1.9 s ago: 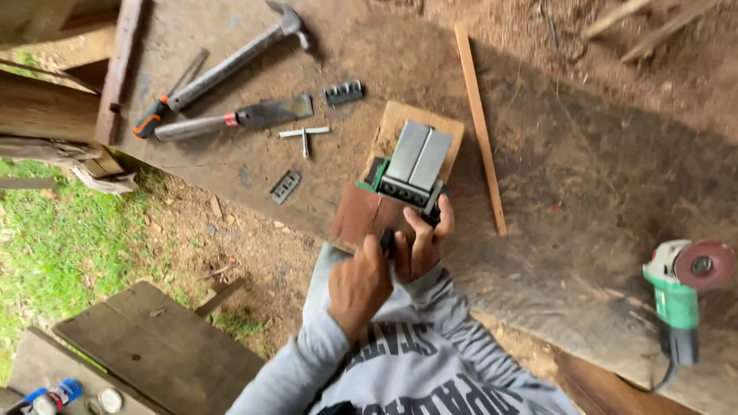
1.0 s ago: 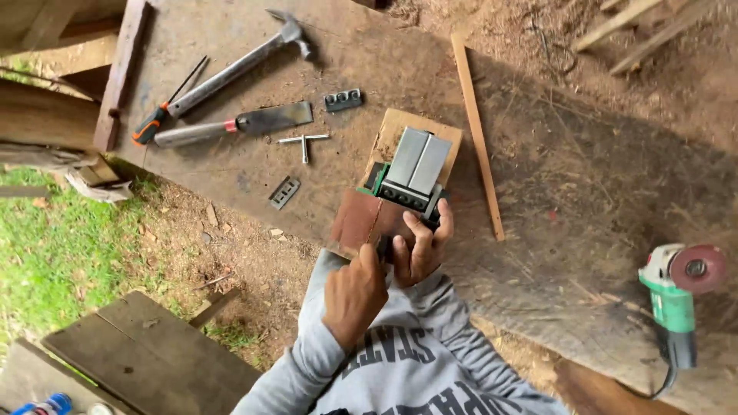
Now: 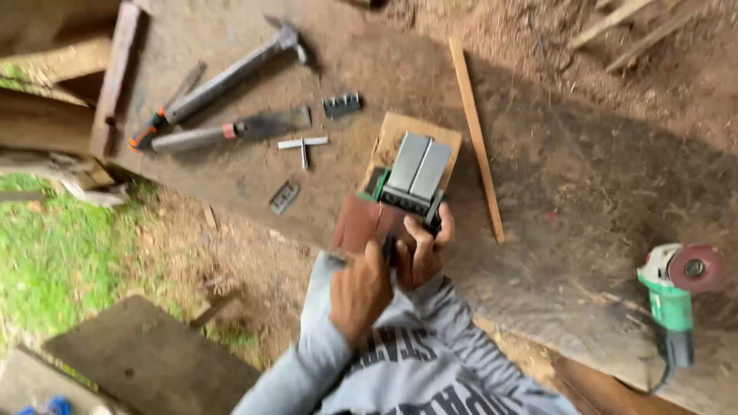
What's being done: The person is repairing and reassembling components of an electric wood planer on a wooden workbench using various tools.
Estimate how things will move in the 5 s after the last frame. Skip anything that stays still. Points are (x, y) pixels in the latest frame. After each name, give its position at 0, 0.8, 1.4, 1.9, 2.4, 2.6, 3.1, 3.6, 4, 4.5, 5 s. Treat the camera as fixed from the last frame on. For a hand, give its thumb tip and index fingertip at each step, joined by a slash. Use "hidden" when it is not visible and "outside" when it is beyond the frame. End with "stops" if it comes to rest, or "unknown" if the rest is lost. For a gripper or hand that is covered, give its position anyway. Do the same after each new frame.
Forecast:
black planer blade holder: (389, 250) (397, 211) (326, 230) (273, 213) (312, 198) (313, 202) (295, 218) (336, 240) (362, 252) (343, 226) (327, 225)
reddish-brown sandpaper sheet: (370, 228) (357, 212) (379, 242) (441, 288) (508, 297) stops
slotted metal plate: (284, 197) (284, 197) (284, 197) (284, 197) (284, 197) (284, 197) (284, 197) (284, 197) (326, 193) (304, 195) (271, 201)
left hand: (390, 256)/(376, 262) (406, 222)/(385, 218) (325, 213)/(324, 243) (277, 208)/(267, 229) (307, 201)/(318, 198) (307, 206)/(315, 211) (294, 216)/(304, 230) (319, 233)/(326, 239) (337, 216)/(331, 190) (313, 198)/(316, 188) (284, 226)/(304, 207)
right hand: (403, 244)/(412, 222) (405, 238)/(420, 222) (393, 254)/(424, 229) (466, 317)/(490, 313) (557, 337)/(585, 348) (423, 342)/(423, 280) (284, 239)/(306, 191) (344, 232)/(349, 210) (366, 251)/(380, 233) (362, 229)/(354, 223) (328, 233)/(348, 208)

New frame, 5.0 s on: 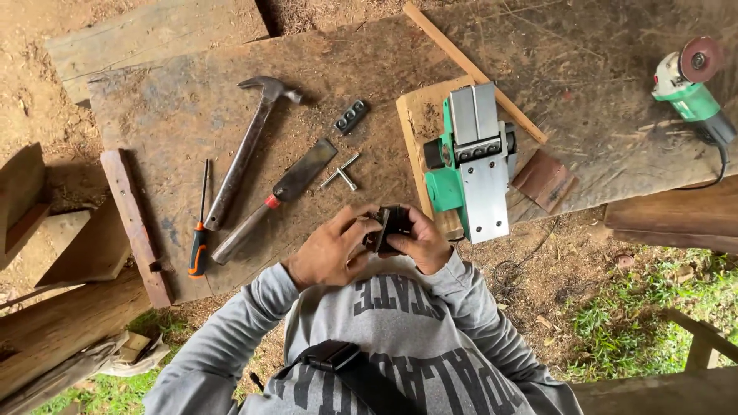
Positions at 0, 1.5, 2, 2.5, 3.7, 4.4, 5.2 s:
black planer blade holder: (392, 229) (390, 228) (383, 220) (390, 202) (392, 195) (386, 193) (381, 194)
slotted metal plate: (374, 231) hidden (350, 219) hidden hidden hidden hidden
left hand: (364, 256)/(376, 225) (382, 259)/(365, 201) (381, 259)/(360, 191) (382, 222)/(375, 184) (387, 217)/(371, 176) (384, 213)/(366, 182) (378, 210)/(363, 184)
right hand: (390, 238)/(385, 209) (415, 206)/(401, 197) (398, 212)/(386, 196) (416, 191)/(401, 193) (420, 189)/(404, 188) (416, 191)/(401, 190) (413, 190)/(397, 190)

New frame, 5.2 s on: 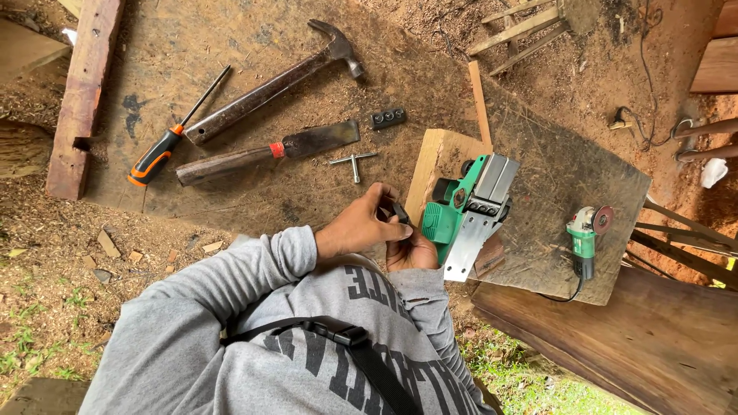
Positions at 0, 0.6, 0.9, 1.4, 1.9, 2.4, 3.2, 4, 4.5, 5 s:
black planer blade holder: (395, 213) (402, 216) (395, 230) (380, 214) (364, 210) (357, 215) (351, 209) (344, 209) stops
slotted metal plate: hidden hidden hidden hidden (363, 208) (358, 212) (351, 207) (343, 208) stops
orange and black screwdriver: (176, 130) (176, 130) (176, 130) (176, 130) (176, 130) (176, 117) (266, 177) (363, 231) (365, 231) (373, 229)
left hand: (407, 231)/(394, 198) (400, 238)/(404, 200) (388, 255)/(406, 200) (365, 227)/(377, 196) (309, 185)/(293, 153) (149, 137)/(134, 123) (260, 212)/(260, 184) (361, 266)/(369, 236) (362, 264)/(369, 236) (368, 261)/(377, 234)
right hand: (414, 224)/(399, 215) (418, 221)/(404, 210) (396, 232)/(410, 213) (369, 218)/(390, 203) (357, 228)/(366, 209) (352, 224)/(359, 213) (345, 220)/(354, 213) (340, 222)/(349, 213) stops

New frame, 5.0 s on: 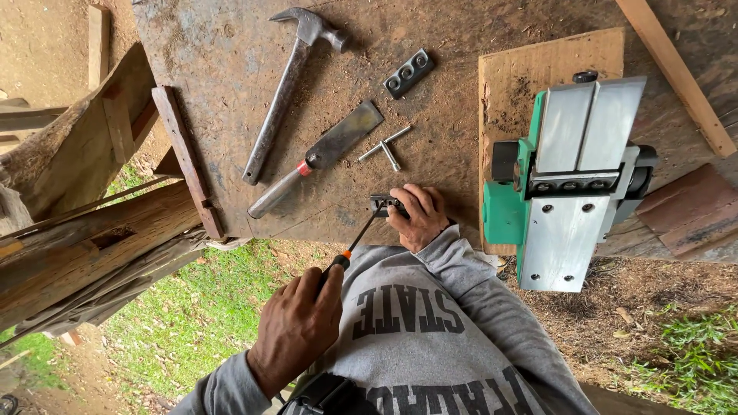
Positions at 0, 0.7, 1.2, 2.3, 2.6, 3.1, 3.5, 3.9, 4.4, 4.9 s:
orange and black screwdriver: (345, 256) (354, 252) (348, 247) (359, 257) (359, 257) (360, 255) (363, 254) (364, 247) stops
left hand: (334, 296)/(337, 267) (347, 287)/(344, 261) (335, 276)/(339, 264) (348, 298)/(349, 268) (348, 299)/(350, 269) (346, 295)/(349, 265) (350, 294)/(352, 266) (351, 274)/(346, 250) (351, 256)/(355, 247) (355, 250)/(347, 244)

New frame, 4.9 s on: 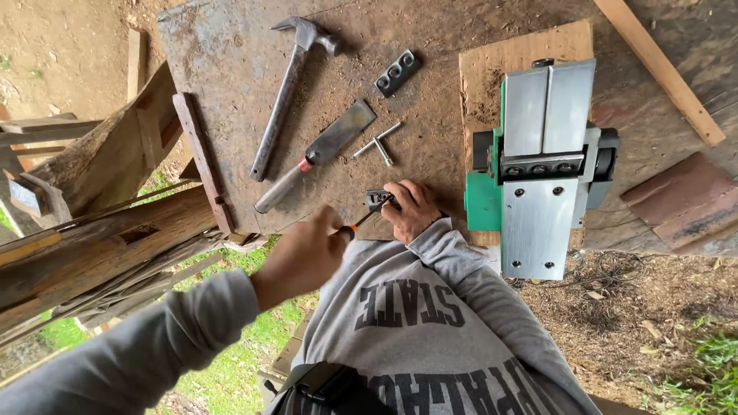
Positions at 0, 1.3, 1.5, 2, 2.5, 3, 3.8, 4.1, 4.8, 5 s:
slotted metal plate: (382, 199) (391, 197) (391, 198) (394, 200) (394, 198) (396, 200) (394, 198) (380, 199) stops
orange and black screwdriver: (349, 231) (366, 213) (366, 215) (369, 214) (366, 210) (371, 215) (370, 212) (330, 208) (304, 239) (290, 237)
left hand: (343, 236)/(337, 231) (375, 214)/(365, 196) (374, 216)/(363, 197) (374, 217)/(366, 200) (377, 213)/(367, 198) (381, 216)/(371, 207) (378, 216)/(369, 203) (344, 232)/(328, 215) (292, 275)/(284, 258) (284, 276)/(271, 258)

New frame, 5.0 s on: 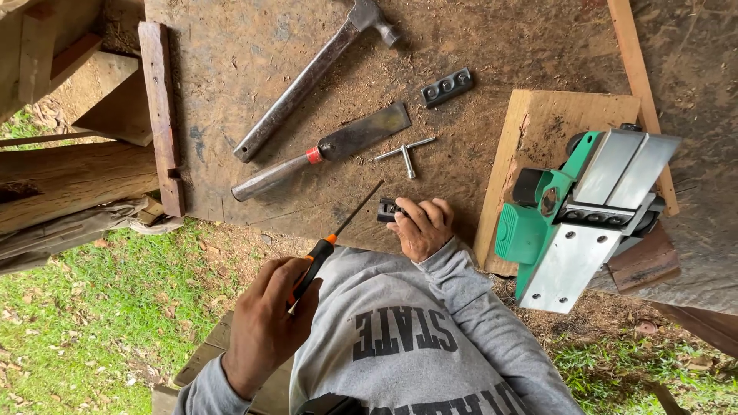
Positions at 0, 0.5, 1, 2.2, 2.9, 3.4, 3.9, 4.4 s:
orange and black screwdriver: (331, 239) (357, 252) (364, 251) (379, 248) (373, 239) (377, 240) (383, 255) (379, 243)
left hand: (316, 284)/(306, 262) (350, 289)/(344, 272) (359, 286)/(353, 270) (373, 293)/(371, 266) (370, 272)/(353, 255) (375, 277)/(359, 261) (378, 302)/(379, 293) (392, 295)/(372, 248)

